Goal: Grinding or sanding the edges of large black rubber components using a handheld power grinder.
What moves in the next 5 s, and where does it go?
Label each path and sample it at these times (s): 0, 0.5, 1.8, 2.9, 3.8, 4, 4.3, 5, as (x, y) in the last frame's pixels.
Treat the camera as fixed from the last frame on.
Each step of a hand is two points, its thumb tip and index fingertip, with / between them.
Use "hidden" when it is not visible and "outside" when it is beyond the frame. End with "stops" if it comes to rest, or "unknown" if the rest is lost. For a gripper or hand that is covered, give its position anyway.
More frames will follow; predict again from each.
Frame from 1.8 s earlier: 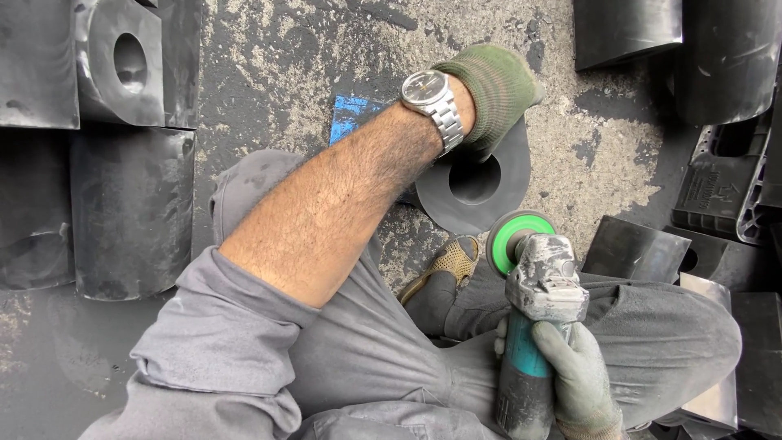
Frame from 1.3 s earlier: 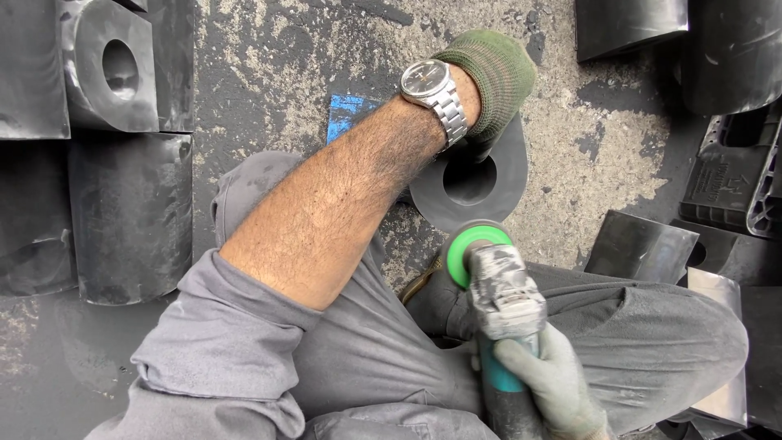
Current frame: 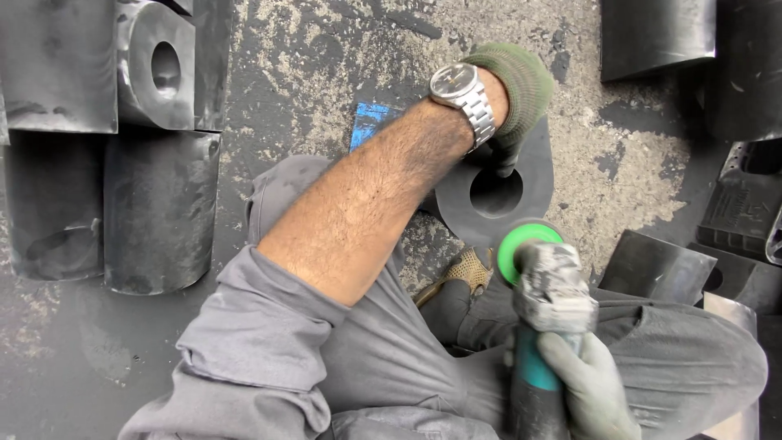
teal angle grinder with green disc: (547, 324) (548, 322) (489, 289) (690, 398) (665, 396) (659, 398) (655, 384) (650, 374)
black rubber block with hole: (491, 191) (495, 188) (493, 177) (489, 204) (436, 168) (384, 177) (369, 170) (440, 172)
left hand: (513, 105)/(518, 88) (523, 90)/(532, 77) (519, 83)/(527, 66) (539, 366)/(535, 318) (423, 207)/(392, 167) (350, 111)/(307, 127) (313, 48)/(246, 77) (364, 91)/(350, 119)
right hand: (544, 338)/(525, 322) (545, 339)/(529, 321) (482, 308)/(478, 284) (727, 426)/(666, 362) (695, 411)/(635, 361) (690, 410)/(639, 358) (680, 399)/(633, 350) (670, 386)/(618, 346)

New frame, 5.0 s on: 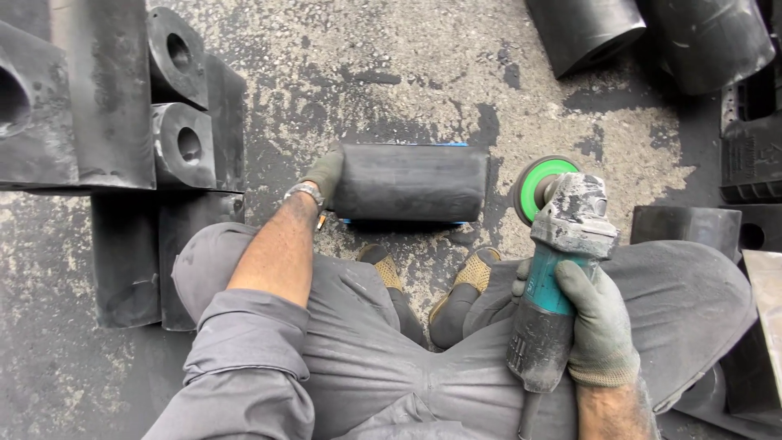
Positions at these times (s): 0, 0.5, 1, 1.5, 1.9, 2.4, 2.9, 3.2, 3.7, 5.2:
teal angle grinder with green disc: (560, 263) (470, 232) (350, 189) (348, 187) (402, 186) (389, 191) (471, 189) (439, 189) (512, 191) (719, 238)
black rubber block with hole: (409, 183) (410, 173) (410, 173) (410, 173) (410, 173) (410, 173) (410, 173) (410, 173) (410, 173) (411, 150)
left hand: (338, 143)/(341, 167) (342, 35)/(343, 64) (329, 7)/(328, 20) (337, 12)/(335, 20) outside/(362, 2) outside/(372, 7) outside/(435, 3) outside outside/(467, 9) (421, 200)/(415, 162)
right hand: (565, 261)/(538, 253) (459, 226)/(456, 223) (327, 184)/(344, 186) (328, 181)/(343, 184) (389, 172)/(394, 180) (374, 181)/(380, 187) (461, 172)/(461, 179) (427, 179)/(430, 183) (514, 170)/(505, 176) (738, 234)/(688, 214)

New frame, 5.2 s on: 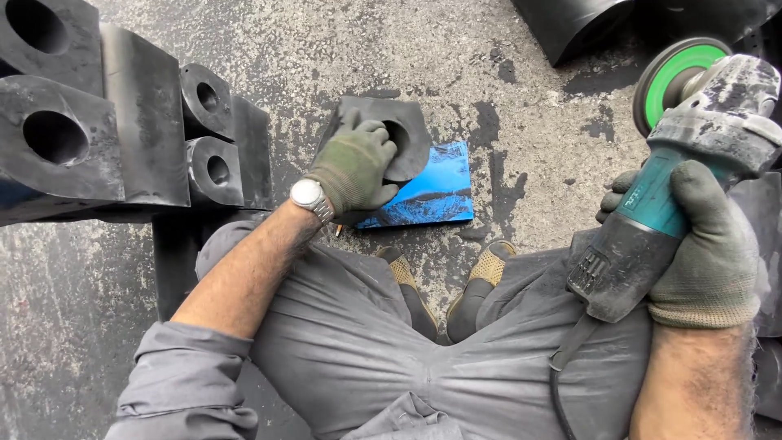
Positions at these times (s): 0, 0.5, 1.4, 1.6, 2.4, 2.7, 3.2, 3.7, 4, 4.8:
teal angle grinder with green disc: (674, 183) (644, 191) (626, 196) (603, 209) (463, 274) (455, 271) (492, 258) (501, 248) (474, 256) (441, 247)
black rubber block with hole: (385, 149) (340, 178) (384, 156) (401, 164) (429, 170) stops
left hand: (392, 193)/(382, 158) (334, 146)/(334, 124) (417, 195)/(384, 177) (429, 209)/(398, 183) (421, 138)/(410, 114) (422, 143)/(404, 119) stops
right hand: (684, 174)/(647, 165) (649, 183)/(625, 174) (632, 189)/(608, 181) (614, 200)/(587, 196) (456, 283)/(459, 281) (446, 280)/(451, 274) (485, 264)/(486, 266) (493, 254)/(494, 256) (464, 269)/(465, 261) (437, 247)/(441, 246)

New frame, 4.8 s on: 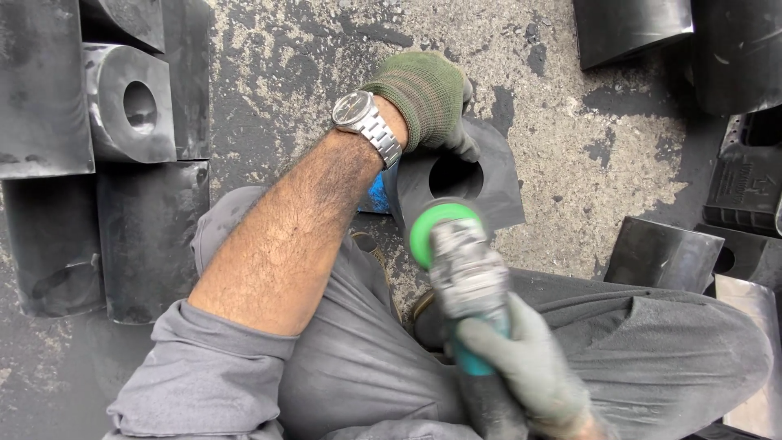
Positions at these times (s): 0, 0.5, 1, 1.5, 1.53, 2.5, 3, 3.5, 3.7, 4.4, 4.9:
teal angle grinder with green disc: (474, 312) (495, 305) (491, 305) (490, 298) (482, 290) (517, 309) (522, 308) (542, 311) (495, 316) (491, 305) (468, 285)
left hand: (471, 160)/(452, 109) (470, 156)/(449, 108) (472, 152)/(446, 102) (477, 140)/(449, 100) (477, 137)/(450, 98) (472, 117)/(456, 92) (469, 107)/(457, 86) (468, 101)/(459, 84) (472, 107)/(459, 82) (468, 109)/(457, 80) (470, 113)/(456, 83)
right hand: (477, 320)/(466, 303) (496, 310)/(484, 299) (487, 311)/(480, 292) (487, 309)/(480, 290) (479, 302)/(473, 283) (515, 315)/(498, 305) (516, 323)/(504, 307) (537, 325)/(519, 305) (498, 329)/(490, 305) (487, 322)/(482, 301) (463, 303)/(460, 281)

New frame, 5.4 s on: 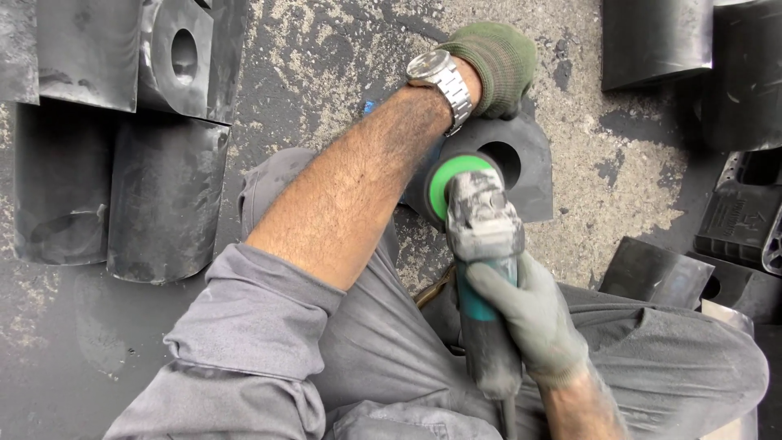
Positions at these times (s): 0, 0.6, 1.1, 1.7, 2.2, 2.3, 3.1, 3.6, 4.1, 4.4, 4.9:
teal angle grinder with green disc: (484, 264) (506, 289) (590, 329) (541, 332) (550, 334) (532, 326) (533, 328) (528, 325) (516, 316) (552, 306) (564, 294)
black rubber block with hole: (492, 161) (489, 166) (482, 175) (485, 183) (486, 185) (487, 185) (489, 185) stops
left hand: (505, 103)/(504, 83) (508, 109)/(506, 91) (479, 148)/(463, 124) (486, 160)/(524, 131) (482, 170)/(497, 130) (482, 168)/(494, 127) (486, 176)/(477, 125) (485, 173)/(466, 136) (489, 148)/(475, 131) (487, 140)/(473, 132) (487, 139)/(483, 130)
right hand: (482, 278)/(475, 258) (507, 300)/(496, 284) (619, 340)/(571, 313) (544, 340)/(519, 325) (554, 346)/(527, 330) (538, 335)/(516, 323) (542, 333)/(520, 313) (537, 331)/(516, 309) (527, 316)/(506, 302) (549, 314)/(525, 298) (563, 301)/(534, 285)

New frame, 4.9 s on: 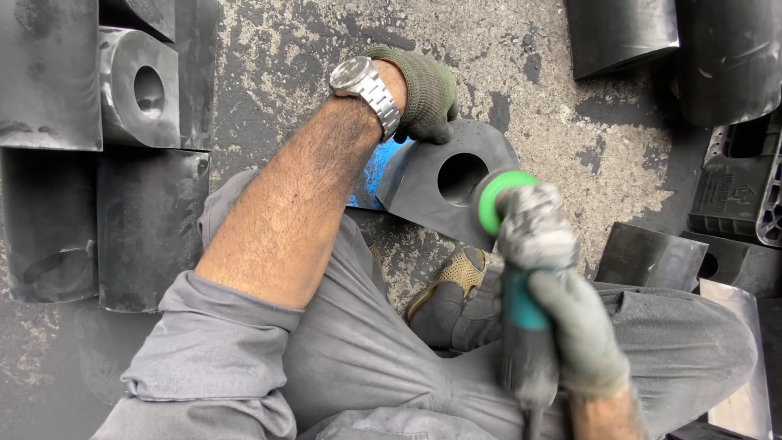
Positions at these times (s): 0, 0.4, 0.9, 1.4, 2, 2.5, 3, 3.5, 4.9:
teal angle grinder with green disc: (532, 276) (508, 324) (510, 347) (527, 324) (474, 305) (512, 301) (520, 298) (530, 299) (487, 329)
left hand: (440, 132)/(436, 123) (441, 128)/(438, 125) (443, 164)/(420, 134) (464, 151)/(488, 127) (466, 148)/(468, 119) (452, 125)/(445, 87) (445, 122)/(437, 94) (441, 122)/(432, 96) (438, 123)/(430, 104)
right hand: (528, 283)/(504, 270) (515, 326)/(495, 308) (515, 365)/(494, 340) (535, 347)/(507, 318) (475, 324)/(465, 298) (510, 322)/(496, 300) (517, 311)/(501, 293) (526, 314)/(503, 296) (488, 353)/(473, 321)

